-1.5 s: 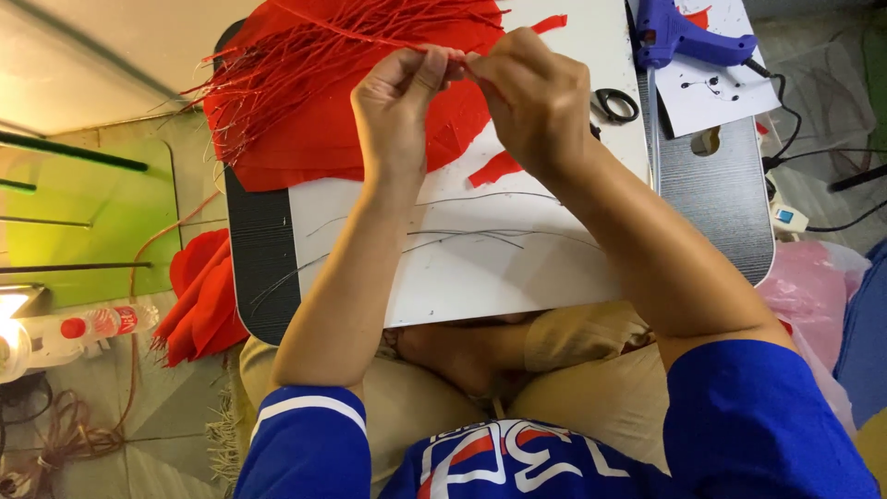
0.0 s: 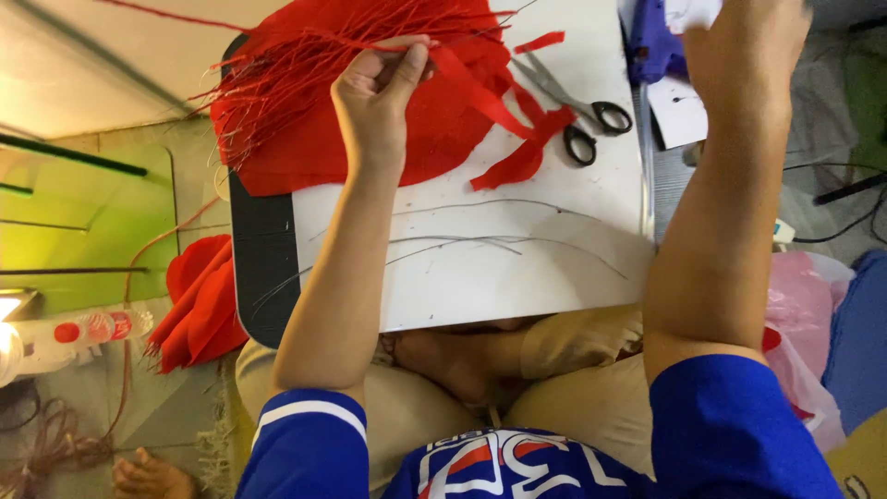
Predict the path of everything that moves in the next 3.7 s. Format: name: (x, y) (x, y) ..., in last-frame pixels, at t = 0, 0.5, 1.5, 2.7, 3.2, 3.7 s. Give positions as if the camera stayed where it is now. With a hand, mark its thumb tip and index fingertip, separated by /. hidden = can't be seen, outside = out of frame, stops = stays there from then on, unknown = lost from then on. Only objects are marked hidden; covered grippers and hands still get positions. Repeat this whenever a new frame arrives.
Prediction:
blue hot glue gun: (653, 44) (670, 35) (498, 61) (497, 68) (503, 67) (505, 62)
wire wrapped in red fabric strip: (308, 37) (287, 31) (279, 48) (293, 51) stops
left hand: (423, 53)/(424, 44) (416, 44)/(409, 31) (394, 47)/(397, 39) (401, 49)/(402, 42) (398, 48)/(400, 43) (393, 47)/(397, 42)

